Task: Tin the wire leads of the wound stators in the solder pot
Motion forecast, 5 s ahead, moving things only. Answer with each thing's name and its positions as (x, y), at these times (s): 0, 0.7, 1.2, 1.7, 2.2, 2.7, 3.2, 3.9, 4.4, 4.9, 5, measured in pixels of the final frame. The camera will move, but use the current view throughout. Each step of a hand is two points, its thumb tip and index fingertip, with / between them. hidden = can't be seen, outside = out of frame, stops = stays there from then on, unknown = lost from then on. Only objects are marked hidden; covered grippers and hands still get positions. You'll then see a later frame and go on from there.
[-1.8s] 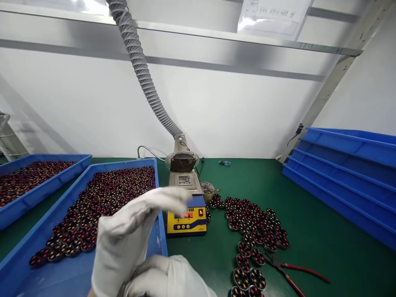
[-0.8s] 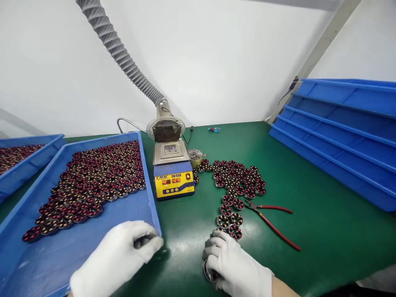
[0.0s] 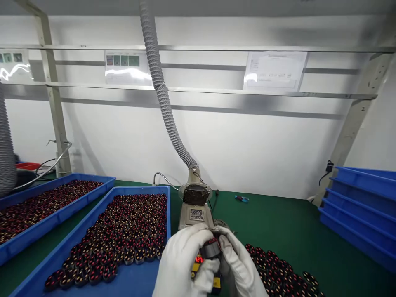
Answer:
wound stator with red coils: (211, 247) (214, 270) (210, 266) (202, 258) (199, 263) (200, 266) (206, 260) (201, 264) (202, 265) (195, 268) (202, 263)
left hand: (202, 255)/(210, 236) (213, 274)/(217, 257) (202, 267)/(209, 252) (192, 255)/(204, 255) (197, 277)/(207, 248) (194, 254)/(200, 249) (207, 279)/(207, 243) (191, 262)/(199, 261) (188, 266)/(200, 267) (189, 245)/(196, 243) (181, 243)/(183, 238)
right hand: (222, 241)/(214, 228) (217, 263)/(215, 259) (226, 251)/(222, 233) (205, 254)/(201, 238) (203, 252)/(197, 244) (203, 251)/(194, 241) (216, 250)/(203, 245) (210, 260)/(195, 249) (209, 260)/(199, 244) (201, 272)/(196, 267) (201, 269)/(204, 262)

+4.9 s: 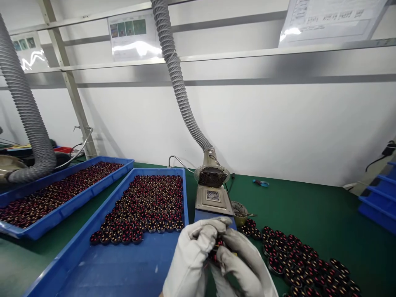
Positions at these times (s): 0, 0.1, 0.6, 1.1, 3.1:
wound stator with red coils: (218, 248) (224, 243) (225, 246) (215, 249) (218, 184)
left hand: (212, 227)/(218, 225) (203, 224)/(204, 219) (204, 229)/(196, 212) (200, 220)/(200, 201) unknown
right hand: (223, 251)/(220, 247) (223, 248)/(228, 244) (220, 250)/(228, 248) (216, 254)/(221, 249) (209, 183)/(213, 183)

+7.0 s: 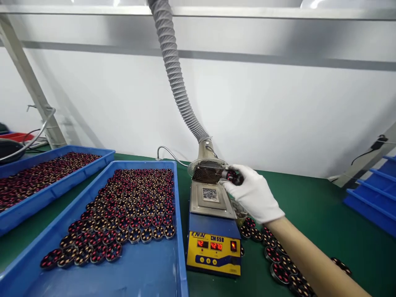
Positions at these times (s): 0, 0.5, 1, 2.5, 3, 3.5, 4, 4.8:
wound stator with red coils: (234, 177) (238, 258) hidden (211, 194) (227, 187) (189, 282) (129, 266) (125, 253)
right hand: (224, 178)/(224, 169) (236, 271)/(262, 267) unknown

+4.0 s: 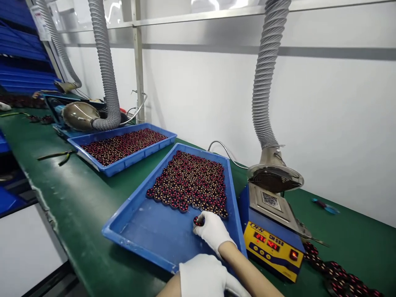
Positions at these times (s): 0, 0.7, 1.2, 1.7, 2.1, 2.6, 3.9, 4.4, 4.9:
wound stator with red coils: (199, 221) (194, 212) stops
wound stator with gold coils: hidden hidden outside outside outside outside (375, 286) (358, 280) (358, 277)
right hand: (192, 223)/(196, 223) (198, 243)/(192, 231) outside outside/(300, 284) outside outside (370, 273)/(338, 240) (372, 277)/(336, 243) (395, 283)/(366, 262)

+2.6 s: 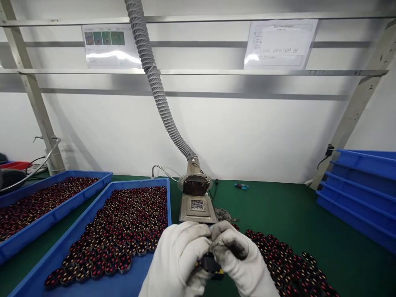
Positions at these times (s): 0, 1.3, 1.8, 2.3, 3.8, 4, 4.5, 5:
wound stator with gold coils: (210, 261) (201, 253) (196, 254) (195, 253) (198, 252) (195, 258) (194, 246) (197, 254)
left hand: (212, 270)/(211, 246) (202, 257)/(206, 240) (189, 247)/(200, 250) (198, 264)/(205, 238) (181, 266)/(195, 254) (175, 248)/(178, 245) (170, 253)/(182, 249) (176, 231)/(175, 224)
right hand: (214, 247)/(215, 257) (201, 244)/(197, 225) (201, 247)/(195, 230) (204, 244)/(198, 237) (207, 249)/(197, 233) (207, 255)/(194, 236) (195, 251)/(201, 231) (193, 258)/(206, 257)

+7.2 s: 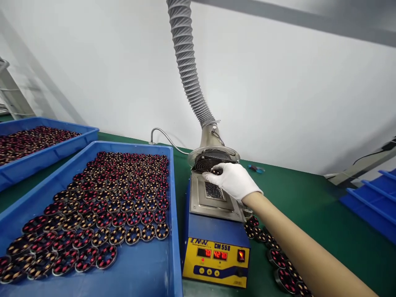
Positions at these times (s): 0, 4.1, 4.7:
wound stator with gold coils: (217, 172) hidden (125, 263)

